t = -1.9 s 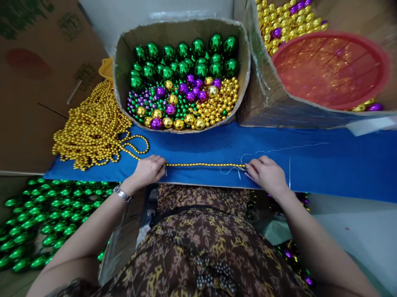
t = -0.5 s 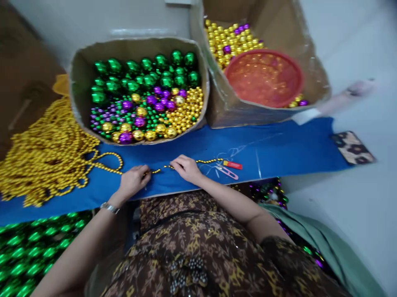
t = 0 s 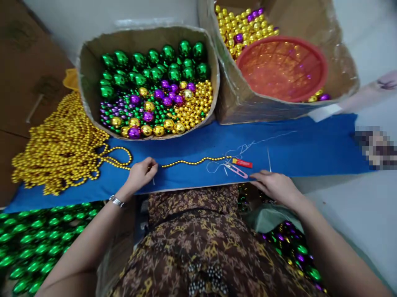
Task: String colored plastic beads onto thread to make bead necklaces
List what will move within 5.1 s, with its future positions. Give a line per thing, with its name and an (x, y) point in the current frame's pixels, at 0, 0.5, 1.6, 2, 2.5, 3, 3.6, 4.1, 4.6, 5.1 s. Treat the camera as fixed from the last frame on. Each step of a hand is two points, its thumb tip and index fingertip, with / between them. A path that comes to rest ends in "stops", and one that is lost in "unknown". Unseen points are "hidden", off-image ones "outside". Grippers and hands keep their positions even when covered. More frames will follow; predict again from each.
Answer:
short gold bead strand on thread: (195, 163) (199, 158) (254, 137) (254, 137) (254, 137) (254, 137) (265, 133) (236, 150) (234, 141) (234, 141)
pink thread snips: (236, 171) hidden (206, 151) (214, 141) (227, 141) (218, 149) (240, 131) (245, 140) (250, 150) (235, 150)
left hand: (157, 164)/(155, 167) (145, 162)/(143, 164) (145, 156)/(142, 159) (146, 152)/(144, 151) (181, 148)/(180, 144) (214, 126)/(222, 130) (217, 120)/(223, 123) (252, 123)/(245, 128) (236, 143)/(230, 147) (234, 144)/(229, 148)
right hand: (252, 176)/(248, 174) (193, 152)/(192, 151) (206, 153)/(205, 145) (212, 147)/(213, 139) (232, 141)/(228, 138) (218, 151)/(214, 148) (229, 132)/(229, 135) unknown

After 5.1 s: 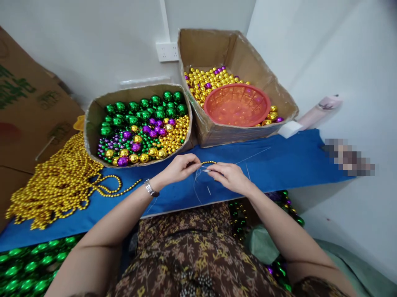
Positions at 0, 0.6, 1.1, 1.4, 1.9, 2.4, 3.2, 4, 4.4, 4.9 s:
short gold bead strand on thread: (209, 163) (207, 168) (202, 172) (197, 176) (201, 172) (202, 170) (202, 171) (199, 171) (204, 170) (204, 170)
pink thread snips: (207, 170) (197, 187) (223, 183) (243, 181) (238, 170) (238, 178) stops
long beading needle: (248, 172) (248, 172) (248, 172) (248, 172) (248, 172) (248, 172) (248, 172) (217, 174) (194, 176) (192, 176)
left hand: (201, 165)/(199, 168) (192, 165)/(192, 166) (178, 162)/(180, 166) (106, 103)/(106, 106) (167, 147)/(165, 149) (180, 161)/(178, 163) (183, 166)/(183, 170) (176, 167)/(178, 170) (180, 172)/(181, 173) (180, 174)/(181, 175)
right hand: (209, 173)/(205, 171) (197, 183)/(191, 183) unknown

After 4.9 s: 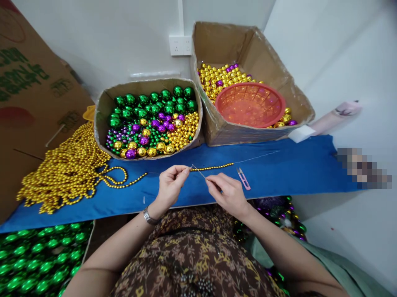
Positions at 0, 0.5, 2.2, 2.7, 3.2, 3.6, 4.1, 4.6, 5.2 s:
short gold bead strand on thread: (212, 168) (212, 168) (198, 174) (212, 171) (234, 148) (230, 159) (217, 162) (230, 157) (230, 157)
long beading needle: (201, 173) (201, 173) (205, 182) (215, 147) (234, 87) outside (214, 112) (198, 152) (198, 153)
left hand: (189, 170)/(189, 171) (189, 170)/(189, 171) (182, 167)/(182, 172) (181, 167)/(182, 169) (184, 161)/(186, 163) (196, 162)/(196, 167) (190, 168)/(193, 170) (171, 146)/(172, 143) (171, 137)/(174, 135)
right hand: (208, 182)/(203, 181) (208, 181)/(204, 181) (188, 186)/(184, 177) unknown

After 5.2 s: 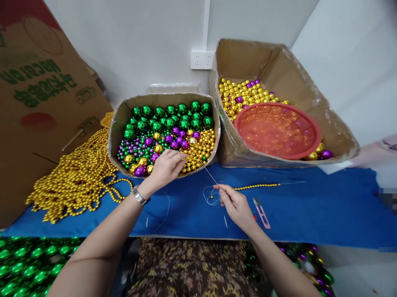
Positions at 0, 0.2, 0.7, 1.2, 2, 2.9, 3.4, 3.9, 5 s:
long beading needle: (212, 176) (212, 176) (214, 172) (212, 175) (209, 178) (202, 181) (199, 181) (201, 187) (203, 188)
small green bead: hidden hidden hidden (197, 154) (209, 178) (209, 188) (208, 189) stops
large gold bead: hidden hidden hidden hidden hidden (180, 162) (179, 166) (187, 177) (198, 182)
left hand: (185, 159)/(188, 155) (184, 158)/(186, 157) (205, 159)/(205, 158) (197, 154)/(197, 152) (187, 161)/(186, 150) (177, 155)/(184, 152) (178, 160)/(182, 157) (191, 178)/(191, 169) (145, 146)/(148, 142)
right hand: (220, 190)/(213, 187) (220, 189)/(213, 185) (223, 188)/(216, 184) (223, 192)/(216, 188) (219, 194)/(212, 190) (214, 196)/(208, 192) (214, 196)/(208, 192) (212, 198)/(206, 194) (209, 194)/(205, 195)

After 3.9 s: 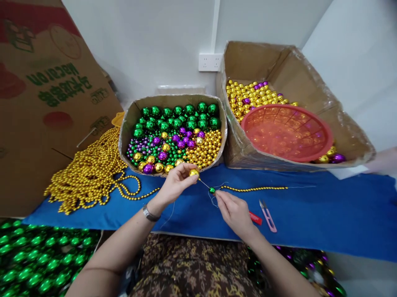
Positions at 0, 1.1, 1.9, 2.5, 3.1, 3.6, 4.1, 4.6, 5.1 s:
long beading needle: (207, 186) (209, 187) (203, 187) (206, 196) (199, 182) (195, 182) (187, 179) (192, 181) (204, 187)
small green bead: (212, 191) (211, 189) (207, 190) (208, 197) hidden hidden hidden hidden hidden
large gold bead: (194, 175) (204, 181) (199, 181) (203, 191) hidden hidden hidden hidden (207, 207)
small purple bead: hidden hidden (183, 164) (198, 184) (200, 199) (201, 212) stops
large green bead: hidden hidden hidden hidden hidden hidden (167, 152) (177, 164) (197, 180)
left hand: (198, 176)/(197, 168) (153, 145)/(156, 141) (182, 164)/(183, 160) (197, 184)/(197, 180) (197, 178)/(202, 178) (148, 137)/(141, 129) (160, 147)/(165, 148) (178, 166)/(172, 155) (186, 177)/(187, 163)
right hand: (218, 197)/(212, 193) (215, 192)/(211, 193) (213, 196)/(207, 195) (211, 202)/(209, 203) (205, 193)/(201, 183) (204, 191)/(197, 189) (201, 194)/(194, 190) (202, 193)/(195, 190) (206, 192)/(201, 191)

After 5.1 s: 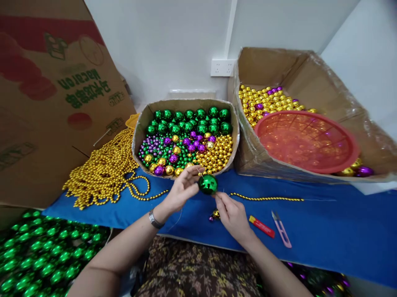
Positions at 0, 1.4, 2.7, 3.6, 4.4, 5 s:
long beading needle: (215, 192) (216, 196) (217, 209) (213, 185) (211, 182) (212, 185)
large green bead: (208, 185) (210, 188) (207, 204) (216, 210) stops
small gold bead: hidden (195, 169) (205, 200) hidden hidden hidden
large purple bead: hidden hidden hidden hidden (196, 161) (200, 173)
left hand: (198, 182)/(199, 167) (195, 162)/(193, 161) (201, 191)/(203, 190) (195, 148)/(198, 148) (195, 158)/(198, 154) (199, 172)/(197, 163)
right hand: (217, 198)/(211, 196) (220, 202)/(214, 201) (222, 207)/(218, 200) (220, 197)/(213, 193) stops

